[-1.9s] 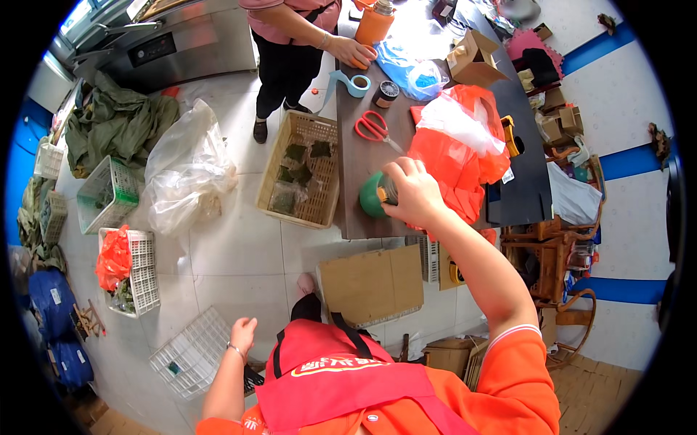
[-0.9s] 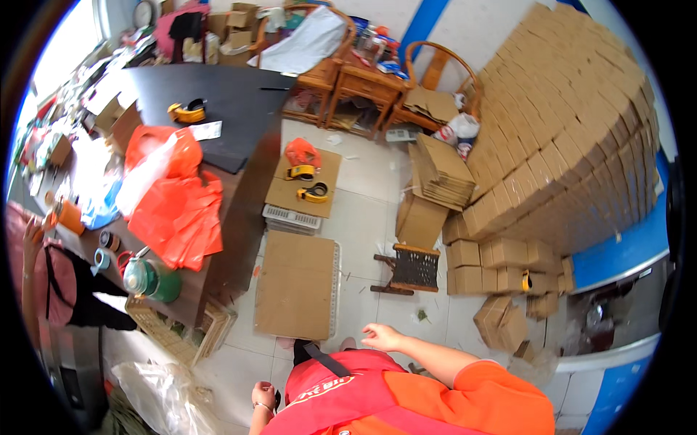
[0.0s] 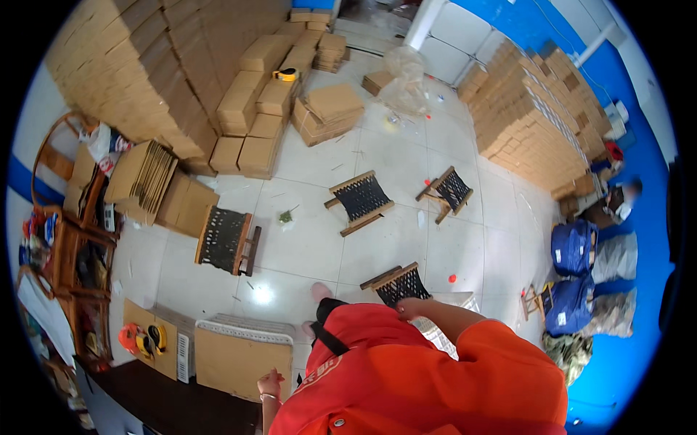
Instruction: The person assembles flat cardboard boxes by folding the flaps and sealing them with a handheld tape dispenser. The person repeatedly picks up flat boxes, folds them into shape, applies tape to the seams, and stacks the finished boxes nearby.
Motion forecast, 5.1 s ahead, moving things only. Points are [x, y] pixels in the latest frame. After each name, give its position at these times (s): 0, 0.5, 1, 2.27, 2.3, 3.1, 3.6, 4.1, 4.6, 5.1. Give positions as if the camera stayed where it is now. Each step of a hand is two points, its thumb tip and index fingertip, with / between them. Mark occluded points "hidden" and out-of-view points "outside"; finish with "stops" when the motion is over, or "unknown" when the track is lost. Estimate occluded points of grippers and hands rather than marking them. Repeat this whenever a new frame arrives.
brown cardboard box: [332, 102] [332, 102] [332, 102] [332, 102] [332, 102] [332, 102] [332, 102] [332, 102] [327, 100] [335, 87]
left hand: [275, 370]/[281, 375] [282, 305]/[277, 301] [306, 216]/[302, 217] [321, 135]/[306, 136] [319, 136]/[300, 135] [293, 116]/[287, 110] [298, 110]/[288, 106] [322, 103]/[310, 104] [314, 102]/[303, 105] [321, 103]/[319, 95]
right hand: [394, 318]/[399, 313] [383, 292]/[386, 293] [375, 253]/[374, 253] [388, 130]/[388, 133] [390, 128]/[391, 131] [369, 176]/[370, 181] [375, 163]/[377, 167] [399, 94]/[400, 95] [348, 95]/[351, 95] [352, 68]/[352, 72]

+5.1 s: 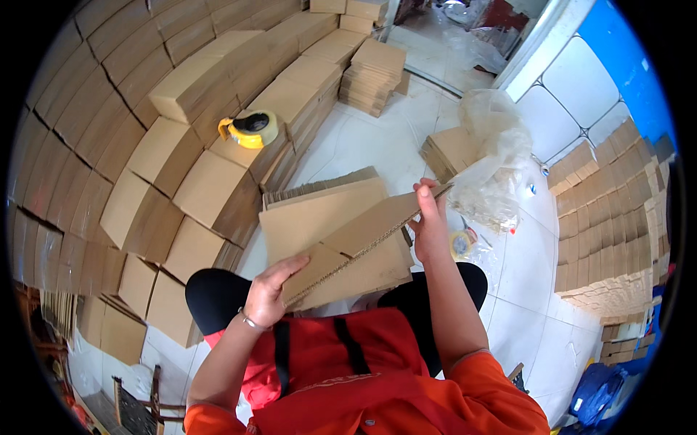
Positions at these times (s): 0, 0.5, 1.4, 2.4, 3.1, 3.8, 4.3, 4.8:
yellow tape dispenser: [251, 128] [251, 128] [251, 128] [251, 128] [253, 127] [393, 212] [358, 218] [278, 217]
brown cardboard box: [357, 241] [344, 209] [346, 240] [321, 241] [327, 232] [326, 253] [326, 253] [341, 253]
left hand: [304, 290]/[303, 261] [286, 230]/[301, 218] [340, 238]/[301, 169] [310, 239]/[298, 199] [320, 235]/[311, 199] [310, 189]/[292, 166] [278, 181]/[287, 181] [280, 219]/[283, 214]
right hand: [425, 186]/[422, 180] [396, 164]/[400, 151] [397, 223]/[385, 216] [343, 182]/[340, 159] [260, 138]/[270, 129] [439, 224]/[410, 203] [384, 225]/[373, 207] [250, 216]/[289, 213]

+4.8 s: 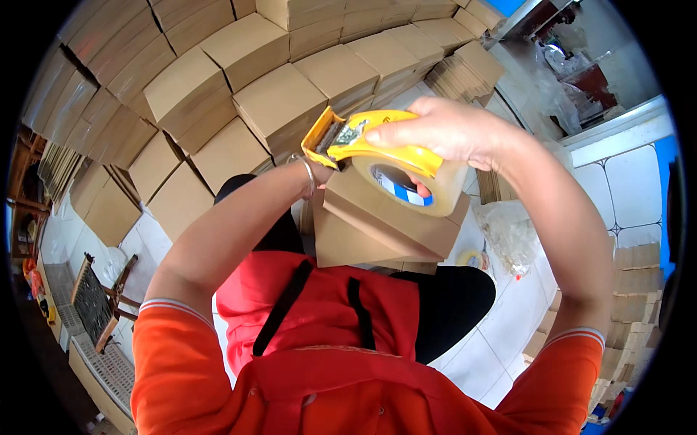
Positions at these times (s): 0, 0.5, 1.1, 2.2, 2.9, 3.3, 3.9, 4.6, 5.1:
yellow tape dispenser: [387, 152] [396, 151] [496, 252] [502, 245] [486, 220] [482, 236] [497, 244] [495, 232] [478, 222]
brown cardboard box: [392, 217] [401, 218] [408, 200] [404, 194] [221, 149] [225, 145] stops
brown cardboard box: [346, 244] [346, 244] [346, 244] [346, 244] [346, 244] [346, 244] [375, 202] [397, 215] [391, 213]
left hand: [349, 158]/[352, 155] [340, 206]/[363, 158] [361, 204]/[385, 125] [424, 237]/[470, 187] [226, 187]/[201, 154] [268, 131]/[257, 104] [375, 195]/[357, 177] [393, 228]/[363, 220] [382, 277]/[414, 204]
right hand: [364, 136]/[391, 155] [375, 143]/[397, 175] [508, 271]/[496, 254] [505, 255]/[509, 260] [498, 222]/[490, 226] [498, 240]/[488, 238] [494, 244]/[488, 232] [486, 224]/[476, 216] [442, 247]/[448, 230]

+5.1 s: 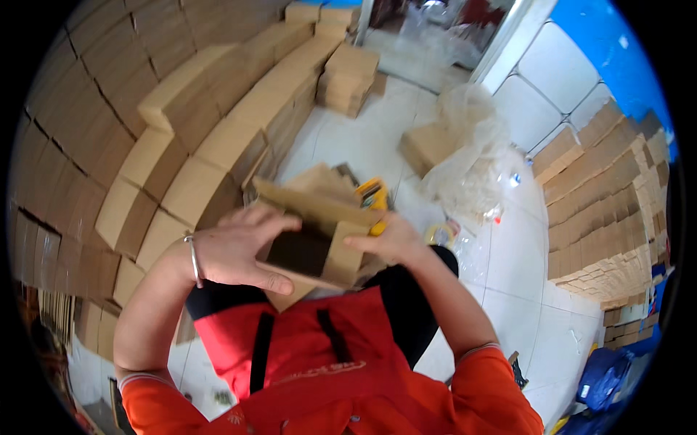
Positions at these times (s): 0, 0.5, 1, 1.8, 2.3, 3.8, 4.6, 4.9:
yellow tape dispenser: [374, 202] [378, 209] [402, 192] [349, 237] [359, 227] [256, 239] [403, 236] [406, 241]
brown cardboard box: [310, 237] [305, 242] [304, 243] [267, 274] [267, 274] [314, 265] [297, 240] [321, 245]
left hand: [286, 293]/[295, 223] [288, 232]/[261, 206] [284, 226]/[275, 202] [265, 215]/[276, 216] [279, 218]/[299, 220] [283, 248]/[281, 223] [267, 276]/[260, 199] [307, 276]/[321, 190]
right hand: [349, 243]/[360, 224] [367, 219]/[366, 212] [440, 210]/[430, 164] [384, 250]/[367, 212] [402, 235]/[389, 195] [260, 242]/[271, 226] [432, 249]/[410, 217] [435, 257]/[411, 225]

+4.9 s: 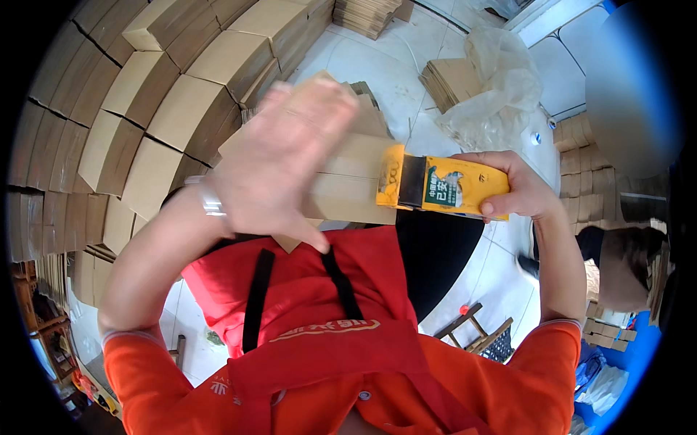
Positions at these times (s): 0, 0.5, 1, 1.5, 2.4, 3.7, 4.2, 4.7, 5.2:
yellow tape dispenser: [444, 185] [470, 196] [432, 193] [477, 173] [384, 139] [418, 174] [435, 118] [434, 122] [433, 131]
brown cardboard box: [346, 179] [339, 167] [300, 149] [305, 181] [105, 224] stops
brown cardboard box: [289, 237] [289, 237] [289, 237] [289, 237] [289, 237] [295, 159] [368, 153] [364, 163] [336, 167]
left hand: [316, 215]/[347, 104] [341, 229]/[405, 197] [377, 226]/[371, 210] [317, 192]/[330, 106] [129, 253]/[104, 244] [267, 166]/[250, 153] [319, 187]/[304, 180] [336, 195]/[330, 173] [269, 152]/[246, 174]
right hand: [479, 213]/[451, 166] [492, 214]/[474, 182] [431, 216]/[432, 186] [485, 184]/[485, 155] [391, 143]/[397, 117] [438, 179]/[429, 152] [401, 130]/[408, 119] [408, 123]/[407, 118] [412, 148]/[405, 127]

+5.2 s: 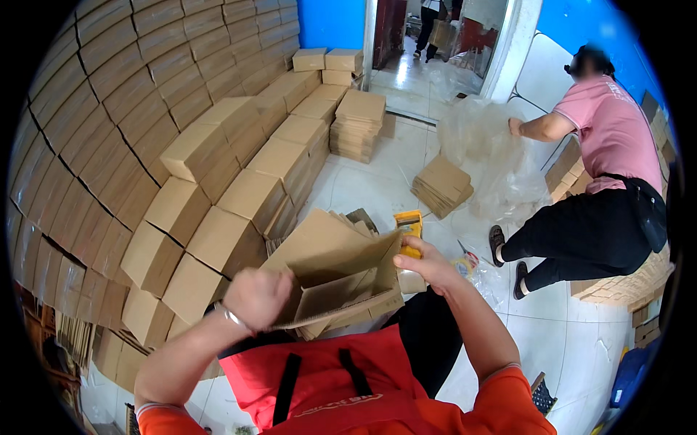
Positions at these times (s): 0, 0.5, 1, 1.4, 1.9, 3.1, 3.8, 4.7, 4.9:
yellow tape dispenser: [409, 241] [393, 244] [391, 246] [389, 245] [369, 265] [288, 267] [430, 271] [411, 272] [427, 256]
brown cardboard box: [338, 281] [335, 270] [331, 282] [335, 282] [329, 302] [336, 296] [329, 283] [325, 253] [325, 261]
left hand: [293, 274]/[277, 289] [322, 292]/[297, 217] [306, 273]/[299, 250] [307, 267]/[304, 246] [312, 254]/[326, 258] [285, 309]/[293, 284] [291, 313]/[285, 243] [376, 305]/[374, 293] [382, 307]/[383, 288]
right hand: [392, 259]/[391, 243] [367, 269]/[379, 256] [372, 258]/[378, 248] [417, 261]/[403, 224] [405, 277]/[382, 242] [285, 269]/[292, 261] [447, 276]/[431, 254] [414, 284]/[413, 268] [432, 264]/[429, 242]

